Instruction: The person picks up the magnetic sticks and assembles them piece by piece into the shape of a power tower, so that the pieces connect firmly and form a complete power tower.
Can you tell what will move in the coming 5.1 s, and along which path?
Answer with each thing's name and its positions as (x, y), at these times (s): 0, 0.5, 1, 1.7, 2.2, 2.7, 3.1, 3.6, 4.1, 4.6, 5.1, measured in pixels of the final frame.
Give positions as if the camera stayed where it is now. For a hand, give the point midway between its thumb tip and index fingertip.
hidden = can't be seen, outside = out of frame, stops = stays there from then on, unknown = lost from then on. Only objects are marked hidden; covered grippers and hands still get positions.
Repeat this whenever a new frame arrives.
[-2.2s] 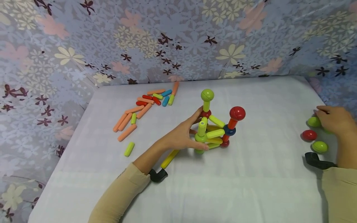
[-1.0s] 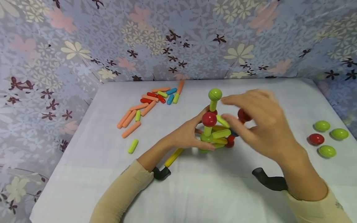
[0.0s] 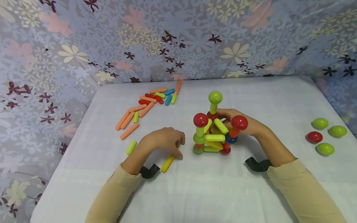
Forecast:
red magnetic ball: (200, 120) (200, 120) (200, 120) (200, 120) (200, 120) (200, 117) (198, 101) (207, 97) (214, 98) stops
long yellow stick: (168, 162) (164, 158) (193, 110) (206, 114) (209, 116) (213, 114) (215, 112) (217, 117) (220, 120) stops
long orange stick: (129, 131) (129, 131) (129, 131) (129, 131) (129, 131) (129, 131) (129, 131) (129, 131) (129, 131) (142, 126) (155, 119)
left hand: (188, 149) (181, 146) (199, 100) (212, 102) (211, 102) (206, 130) (202, 120) (202, 116) (189, 112) (143, 123) (164, 113)
right hand: (216, 121) (216, 121) (216, 121) (215, 121) (215, 122) (220, 121) (224, 131) (224, 131) (217, 129) (214, 130) (215, 131)

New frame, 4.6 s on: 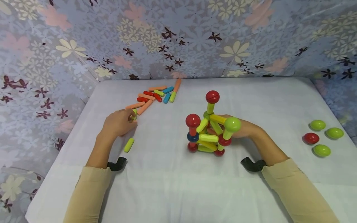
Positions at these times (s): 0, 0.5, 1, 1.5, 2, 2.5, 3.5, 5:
magnetic stick and ball tower: (209, 131) (209, 132) (209, 132) (209, 132) (209, 132) (207, 131) (211, 123) (211, 124)
red magnetic ball: (213, 97) (213, 97) (213, 97) (213, 97) (213, 97) (217, 99) (233, 100) (233, 104)
long orange stick: (140, 123) (153, 117) (200, 108) (203, 114) (203, 115) (204, 116) (214, 105) (215, 108)
long orange stick: (125, 117) (125, 117) (125, 117) (125, 117) (125, 117) (125, 117) hidden (200, 108)
left hand: (141, 120) (162, 111) (206, 100) (211, 103) (209, 104) (198, 110) (137, 108) (204, 99)
right hand: (212, 129) (213, 130) (214, 130) (214, 130) (215, 131) (215, 131) (217, 131) (219, 134)

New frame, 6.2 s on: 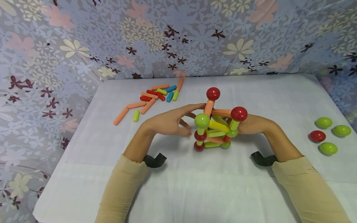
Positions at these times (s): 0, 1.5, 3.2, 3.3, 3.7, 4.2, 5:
red magnetic ball: (239, 114) (236, 120) (236, 120) (236, 120) (225, 123) (224, 121) (209, 120)
long yellow stick: (219, 126) (214, 125) (214, 125) (214, 125) (207, 122) (207, 120) (201, 111)
short lime green stick: hidden (147, 132) (210, 104) (210, 104) (211, 99) (213, 98) (215, 97)
short lime green stick: (137, 116) (137, 116) (137, 116) (137, 115) (137, 112) (138, 113) (158, 108)
left hand: (205, 117) (156, 129) (181, 91) (165, 94) (144, 113) (143, 115) (166, 104)
right hand: (228, 130) (219, 126) (220, 123) unknown

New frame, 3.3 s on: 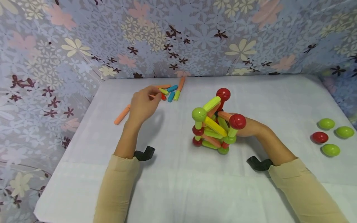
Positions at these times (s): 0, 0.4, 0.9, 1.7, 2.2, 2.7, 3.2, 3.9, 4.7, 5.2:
red magnetic ball: (238, 121) (227, 124) (226, 122) (211, 121) (203, 121) (203, 121) (196, 121) (196, 109) stops
long yellow stick: (215, 126) (209, 122) (208, 121) (203, 112) (202, 107) hidden hidden (213, 113) stops
long orange stick: (224, 115) hidden hidden (223, 119) (217, 121) (217, 121) (213, 127) (208, 127) stops
short lime green stick: (211, 104) (213, 100) (215, 99) (217, 98) (216, 99) (216, 99) (218, 104) (227, 114) stops
short lime green stick: (137, 114) (138, 112) (139, 113) (159, 108) (198, 106) (202, 105) (202, 107) (213, 104) stops
left hand: (166, 94) (145, 113) (144, 115) (167, 104) (199, 98) (203, 95) (206, 110) (201, 117) (177, 105) (179, 101)

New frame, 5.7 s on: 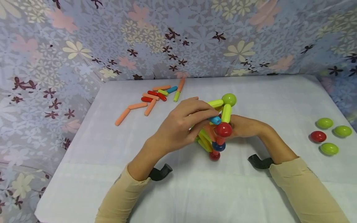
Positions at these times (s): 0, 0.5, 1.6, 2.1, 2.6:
long yellow stick: hidden hidden (216, 111) (217, 118) (217, 118)
long orange stick: (210, 131) (210, 131) (202, 124) hidden hidden
short lime green stick: (226, 113) (226, 113) (224, 116) (222, 124) (222, 124)
short blue stick: (214, 120) (211, 118) (205, 113) (204, 116) (204, 116)
left hand: (217, 118) (215, 118) (201, 103) (170, 98) (156, 106)
right hand: (218, 131) (217, 130) (218, 134) (226, 142) (225, 142)

